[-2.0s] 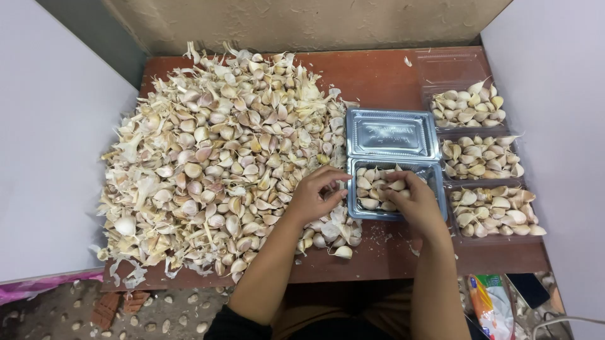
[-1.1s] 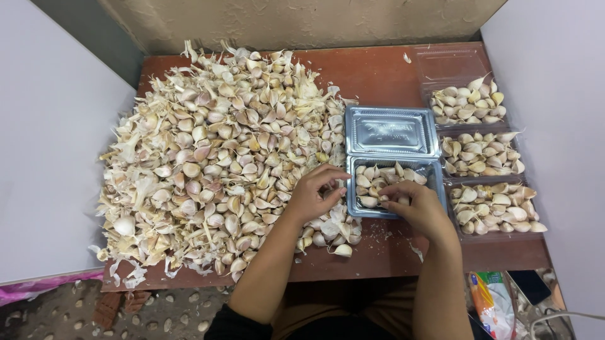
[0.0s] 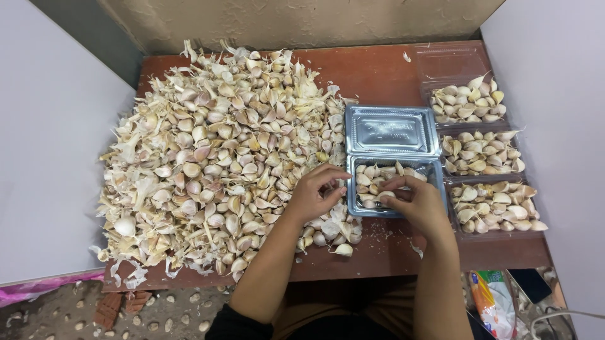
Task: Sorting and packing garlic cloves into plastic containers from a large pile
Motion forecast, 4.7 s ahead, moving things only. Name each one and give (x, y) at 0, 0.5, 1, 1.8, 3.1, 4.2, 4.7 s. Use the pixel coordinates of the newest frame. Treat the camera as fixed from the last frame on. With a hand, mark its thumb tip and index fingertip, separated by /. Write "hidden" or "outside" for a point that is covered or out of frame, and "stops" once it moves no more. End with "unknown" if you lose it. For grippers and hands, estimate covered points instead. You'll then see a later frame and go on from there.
handful of garlic cloves: hidden hidden hidden hidden (303, 142) (354, 165) (357, 174)
left hand: (344, 189)/(348, 179) (344, 189)/(348, 180) (344, 189)/(347, 180) (289, 163)/(290, 152) (265, 162)/(270, 153) (325, 168)/(329, 158) (337, 176)/(337, 161)
right hand: (381, 201)/(383, 188) (390, 208)/(384, 199) (387, 207)/(384, 196) (321, 182)/(319, 165) (294, 151)/(294, 143) (347, 175)/(353, 169) (355, 185)/(355, 171)

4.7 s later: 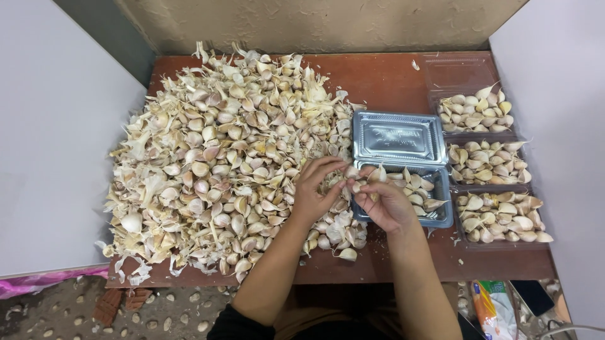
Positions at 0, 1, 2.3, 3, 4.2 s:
handful of garlic cloves: (363, 178) (372, 184) (414, 185) (413, 185) (436, 186)
left hand: (344, 179)/(344, 164) (351, 187)/(355, 183) (355, 195)/(364, 187) stops
right hand: (361, 189)/(361, 174) (363, 186)/(359, 176) (404, 192)/(411, 174) (391, 190)/(400, 184) (423, 193)/(431, 185)

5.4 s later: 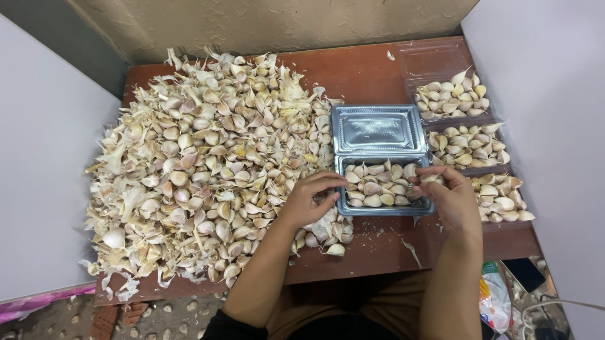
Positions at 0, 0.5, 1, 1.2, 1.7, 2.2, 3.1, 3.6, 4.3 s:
handful of garlic cloves: (430, 180) (433, 188) (435, 187) (437, 188) (425, 184) (422, 180) (415, 180) (415, 176) (404, 171)
left hand: (338, 192)/(346, 184) (337, 193)/(346, 185) (338, 193)/(346, 186) (338, 193)/(346, 185) (338, 193)/(346, 185) (337, 194)/(345, 186) (338, 193)/(346, 186) (343, 199)/(352, 192) (378, 193)/(383, 185)
right hand: (421, 190)/(420, 172) (419, 186)/(418, 172) (415, 182)/(421, 176) (421, 184)/(423, 177) (411, 189)/(408, 176) (412, 176)/(409, 171) (404, 190)/(410, 161) (403, 186)/(415, 158) (396, 175)/(399, 156)

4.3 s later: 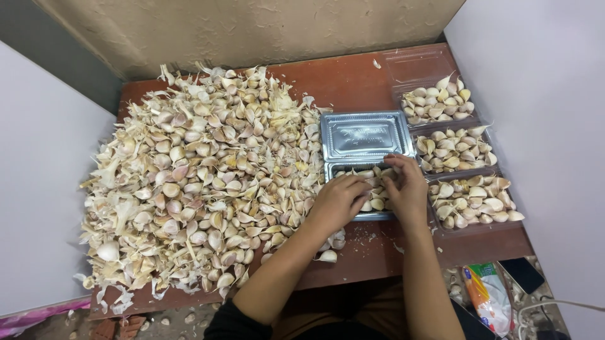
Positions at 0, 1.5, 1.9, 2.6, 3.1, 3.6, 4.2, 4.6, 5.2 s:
right hand: (384, 180)/(385, 161) (391, 189)/(393, 176) (392, 186)/(391, 178) (404, 185)/(401, 177) (411, 196)/(409, 185) (407, 194)/(411, 181) (364, 202)/(365, 186) (405, 187)/(411, 177) (400, 197)/(400, 185)

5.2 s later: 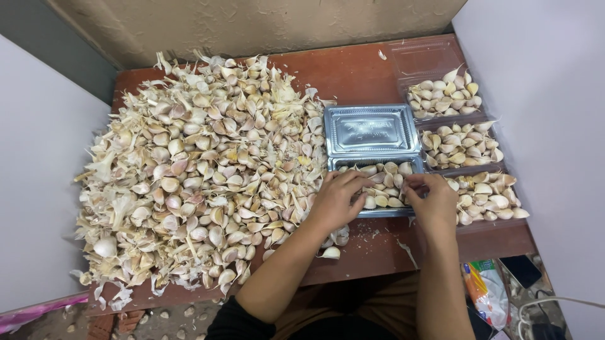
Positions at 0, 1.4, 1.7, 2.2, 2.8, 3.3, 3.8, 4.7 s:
small bunch of garlic cloves: hidden hidden hidden hidden (307, 150) (327, 161) (322, 161) (309, 158)
left hand: (366, 195)/(372, 187) (294, 157)/(303, 147) (267, 157)/(278, 144) (289, 149)/(299, 142) (299, 141)/(306, 134) (328, 175)/(324, 144) (313, 166)/(319, 156) (308, 155)/(300, 146)
right hand: (406, 193)/(406, 181) (308, 189)/(302, 170) (287, 192)/(275, 163) (290, 168)/(289, 156) (311, 144)/(307, 136) (339, 148)/(328, 141) (321, 176)/(321, 145) (314, 171)/(305, 147)

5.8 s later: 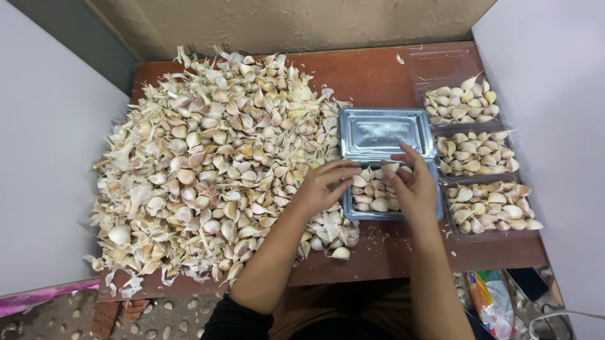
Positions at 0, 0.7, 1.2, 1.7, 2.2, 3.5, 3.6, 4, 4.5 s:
small bunch of garlic cloves: (391, 170) (363, 189) (363, 190) (363, 191) (357, 194) (370, 195) stops
left hand: (350, 181)/(361, 173) (359, 199)/(360, 181) (359, 197)/(365, 179) (359, 197)/(365, 180) (361, 205)/(356, 189) (360, 208)/(360, 201) (360, 208)/(360, 201) (359, 207)/(358, 201) (354, 200)/(364, 186)
right hand: (389, 175)/(403, 143) (373, 198)/(369, 191) (374, 196)/(369, 193) (371, 202)/(367, 194) (358, 196)/(358, 185) (381, 202)/(377, 195) (381, 204)/(376, 200) (380, 206)/(377, 202) (373, 204)/(370, 196)

